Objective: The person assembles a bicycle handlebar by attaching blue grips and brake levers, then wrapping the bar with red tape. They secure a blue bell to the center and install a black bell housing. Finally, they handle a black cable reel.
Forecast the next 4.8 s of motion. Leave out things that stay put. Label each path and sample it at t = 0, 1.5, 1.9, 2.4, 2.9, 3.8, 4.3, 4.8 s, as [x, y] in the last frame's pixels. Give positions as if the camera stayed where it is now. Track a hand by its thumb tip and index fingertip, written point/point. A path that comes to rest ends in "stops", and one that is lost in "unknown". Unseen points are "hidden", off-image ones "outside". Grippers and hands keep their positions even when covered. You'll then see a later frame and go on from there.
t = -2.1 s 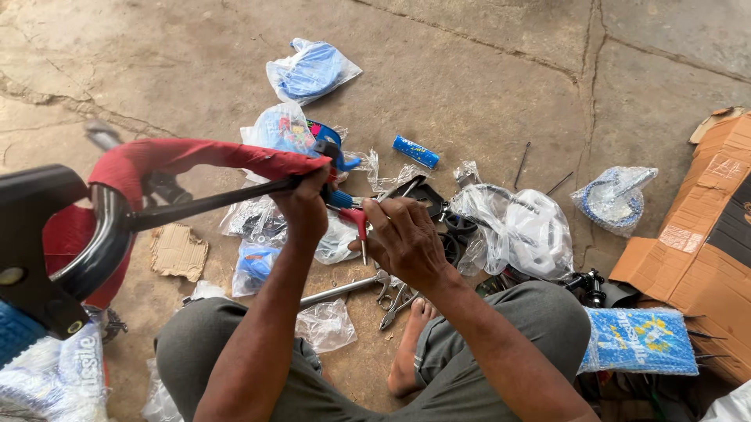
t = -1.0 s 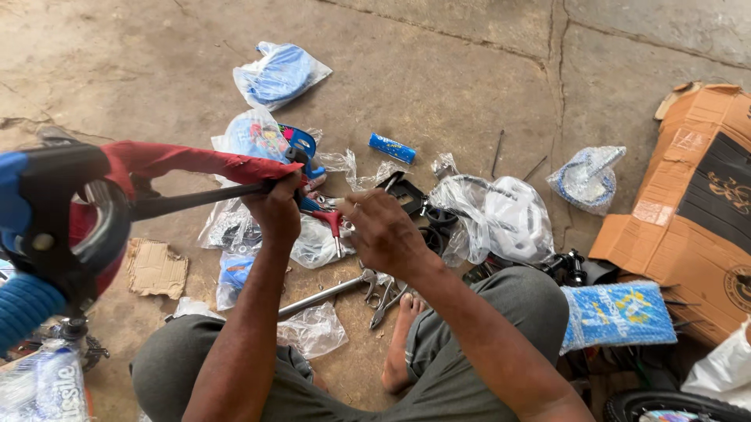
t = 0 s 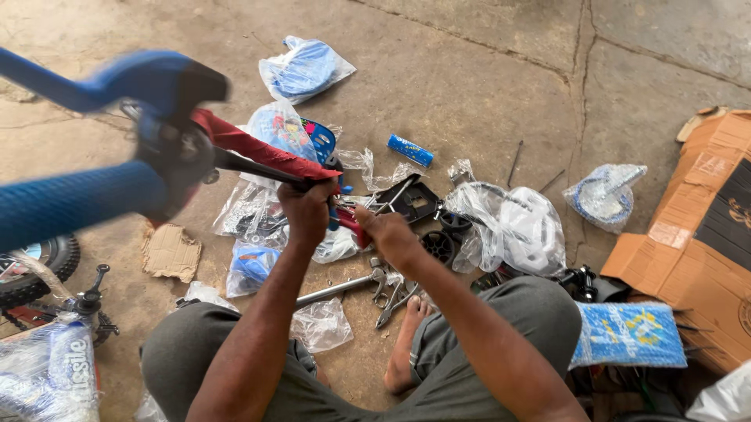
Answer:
handlebar with blue grips and red wrapping: [252, 161] [251, 157] [242, 142] [239, 129] [248, 125] [277, 150] [318, 231] [326, 262]
red three-way hex wrench: [356, 224] [352, 222] [355, 209] [353, 212] [358, 241] [357, 264] [357, 264] hidden
left hand: [330, 176]/[329, 177] [327, 177]/[324, 177] [325, 162]/[322, 164] [328, 166]/[324, 167] [328, 173]/[325, 173] [279, 157]/[287, 156] [300, 220]/[312, 221] [319, 255]/[323, 255]
right hand: [354, 214]/[366, 242] [363, 204]/[352, 237] [356, 215]/[352, 220] [353, 225]/[354, 206] [357, 263]/[349, 245] [377, 234]/[386, 222] [427, 163]/[436, 148] [409, 162]/[420, 149]

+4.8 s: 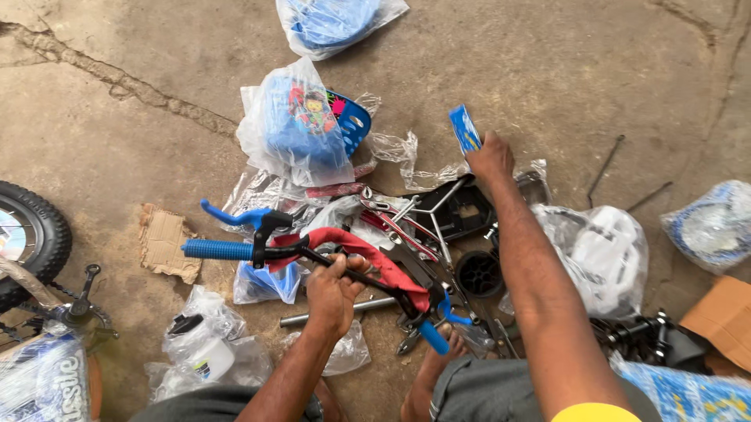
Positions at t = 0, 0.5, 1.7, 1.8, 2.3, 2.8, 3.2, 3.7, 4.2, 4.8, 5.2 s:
handlebar with blue grips and red wrapping: [346, 260] [391, 251] [393, 306] stops
blue printed pad cover: [466, 131] [437, 152] [401, 252] [402, 255] [404, 274] [396, 252] [390, 248] [381, 221] [414, 203] [419, 209] [472, 229]
white foam tube: hidden hidden hidden hidden hidden hidden hidden [365, 208] [390, 228] [382, 206] [381, 202]
left hand: [339, 257]/[343, 257] [399, 266]/[393, 266] [403, 232]/[402, 209] [405, 234]/[401, 210] [425, 255]/[422, 223] [397, 240]/[401, 222] [417, 238]/[399, 232] [395, 231]/[383, 209] [418, 257]/[405, 220] [393, 222]/[387, 189] [393, 214]/[391, 191]
right hand: [461, 147]/[478, 129] [454, 166]/[440, 141] [415, 234]/[414, 226] [415, 234]/[414, 230] [422, 249]/[421, 242] [418, 226]/[417, 221] [418, 239]/[417, 237] [416, 227]/[416, 224] [447, 207]/[436, 210] [466, 222]/[464, 213] [488, 203]/[506, 194]

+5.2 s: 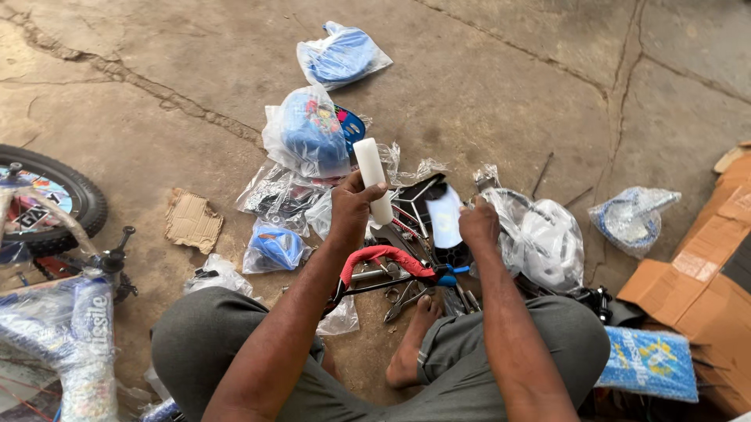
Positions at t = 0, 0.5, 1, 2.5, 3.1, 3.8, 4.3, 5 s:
handlebar with blue grips and red wrapping: [381, 267] [381, 267] [381, 267] [359, 235] [358, 227] [348, 217] [343, 223] [360, 217]
white foam tube: [373, 181] [388, 187] [374, 238] [369, 229] [357, 225] [348, 220] [339, 225] [365, 220]
left hand: [383, 188]/[381, 174] [399, 204]/[395, 192] [380, 235]/[375, 226] [347, 218]/[353, 215] [361, 223]/[360, 219] [341, 206]/[337, 210] [337, 209]/[328, 207] [349, 200]/[344, 209]
right hand: [457, 196]/[470, 191] [389, 226]/[390, 194] [387, 268]/[385, 237] [374, 243]/[376, 221] [364, 242]/[358, 221] [346, 237]/[356, 209] [338, 236]/[350, 214] [380, 222]/[379, 209]

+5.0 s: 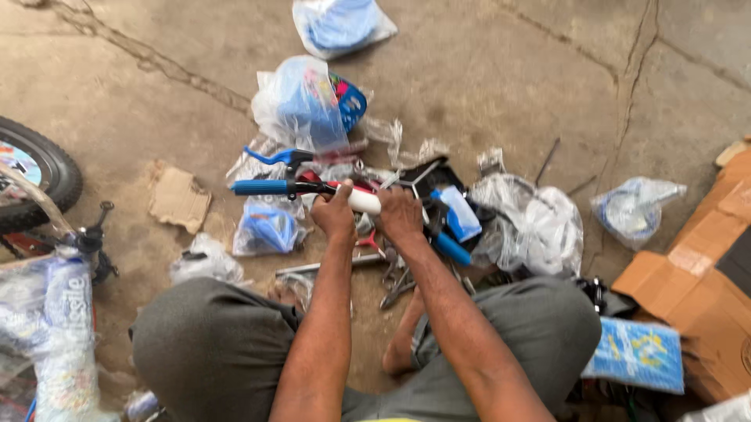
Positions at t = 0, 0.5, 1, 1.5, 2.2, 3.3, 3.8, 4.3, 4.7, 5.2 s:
handlebar with blue grips and red wrapping: [358, 199] [349, 199] [356, 196] [363, 181] [373, 182] [366, 199] [355, 175] [379, 178] [378, 178] [386, 180]
blue printed pad cover: [458, 213] [458, 213] [458, 213] [458, 213] [458, 213] [433, 151] [391, 193] [388, 174] [395, 174] [400, 185]
white foam tube: [363, 202] [351, 203] [358, 199] [369, 182] [376, 182] [366, 197] hidden hidden hidden hidden
left hand: [346, 181]/[340, 189] [331, 179]/[325, 185] [342, 178]/[333, 183] [345, 166]/[340, 165] [353, 164]/[354, 170] [321, 180]/[344, 178] [358, 160]/[376, 151] [350, 166]/[375, 154] [327, 175]/[369, 152] [361, 173]/[381, 164]
right hand: [378, 204]/[377, 192] [365, 210]/[359, 192] [361, 204]/[369, 186] [380, 195]/[388, 173] [378, 196]/[382, 176] [445, 167]/[442, 149] [450, 177]/[441, 148] [431, 178]/[436, 142] [433, 173]/[432, 145] [429, 168]/[433, 155]

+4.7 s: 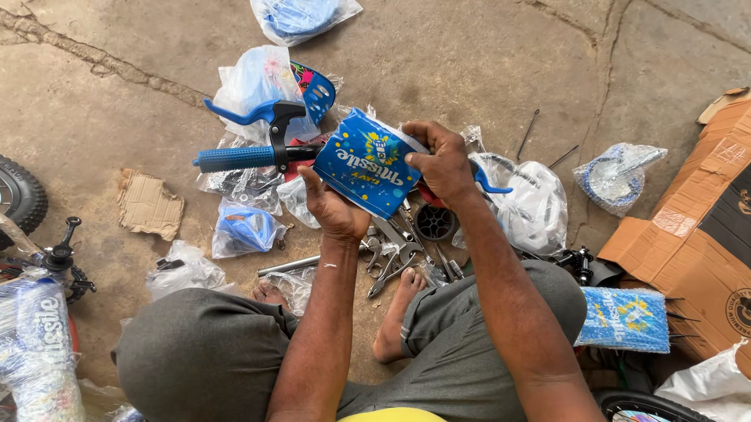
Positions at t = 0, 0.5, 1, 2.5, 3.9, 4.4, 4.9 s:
handlebar with blue grips and red wrapping: [346, 170] [356, 171] [366, 180] [354, 169] [348, 182] [344, 190] [340, 194]
blue printed pad cover: [368, 163] [374, 174] [387, 186] [356, 164] [340, 177] [346, 194] [340, 200]
left hand: [296, 171]/[339, 142] [333, 165]/[354, 153] [346, 166]/[369, 159] [322, 177]/[349, 150] [329, 179]/[345, 178] [296, 188]/[330, 172] [325, 181]/[329, 178]
right hand: [408, 159]/[405, 130] [402, 154]/[406, 139] [399, 167]/[403, 130] [368, 196]/[363, 145] [358, 198]/[357, 170] [371, 179]/[369, 178] [358, 190]/[360, 186]

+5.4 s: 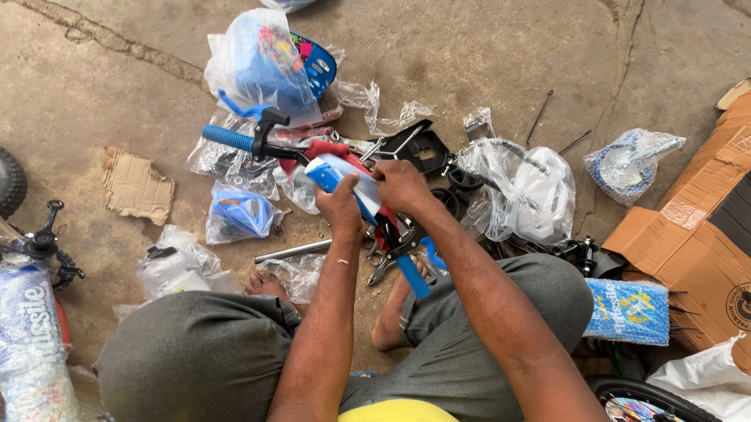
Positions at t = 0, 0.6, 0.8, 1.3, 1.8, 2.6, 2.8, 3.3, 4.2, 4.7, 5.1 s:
handlebar with blue grips and red wrapping: [343, 182] [346, 177] [345, 176] [346, 176] [349, 171] [360, 178] [362, 182] [376, 184] [372, 182] [364, 182] [357, 161]
blue printed pad cover: [343, 185] [347, 178] [347, 180] [345, 178] [342, 171] [354, 180] [357, 185] [381, 191] [374, 186] [364, 188] [360, 167]
left hand: [351, 176]/[335, 172] [305, 167]/[335, 150] [306, 162]/[339, 150] [298, 169]/[336, 155] [296, 178]/[343, 154] [301, 174]/[343, 165] [306, 177]/[346, 170] [354, 162]/[353, 163] [333, 160]/[343, 164] [354, 173]/[342, 166] [351, 159]/[340, 149]
right hand: [374, 183]/[374, 178] [360, 175]/[361, 163] [358, 177]/[352, 170] [363, 189]/[358, 181] [359, 190]/[369, 187] [374, 192]/[378, 185] [366, 188]/[372, 183] [386, 191]/[387, 181] [392, 186]/[394, 176] [381, 183]/[378, 179] [370, 200]/[381, 154]

